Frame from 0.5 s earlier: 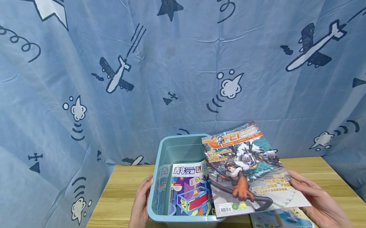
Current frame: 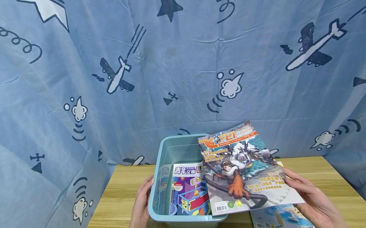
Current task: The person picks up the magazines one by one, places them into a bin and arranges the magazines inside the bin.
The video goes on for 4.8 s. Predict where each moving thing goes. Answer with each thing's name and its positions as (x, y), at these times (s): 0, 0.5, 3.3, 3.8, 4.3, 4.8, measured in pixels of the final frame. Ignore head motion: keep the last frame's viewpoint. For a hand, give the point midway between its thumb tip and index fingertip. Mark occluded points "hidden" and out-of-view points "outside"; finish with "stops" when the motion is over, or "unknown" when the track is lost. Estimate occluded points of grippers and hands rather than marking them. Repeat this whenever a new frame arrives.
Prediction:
comic magazine with orange title: (242, 167) hidden (215, 169) (209, 171) (204, 172) (202, 173)

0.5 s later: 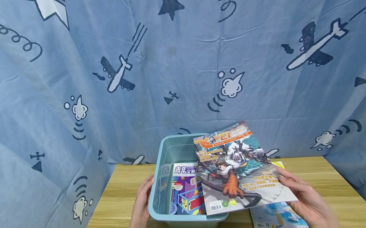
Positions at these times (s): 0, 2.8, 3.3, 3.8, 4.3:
comic magazine with orange title: hidden (210, 169) (204, 171) (199, 173) (197, 173)

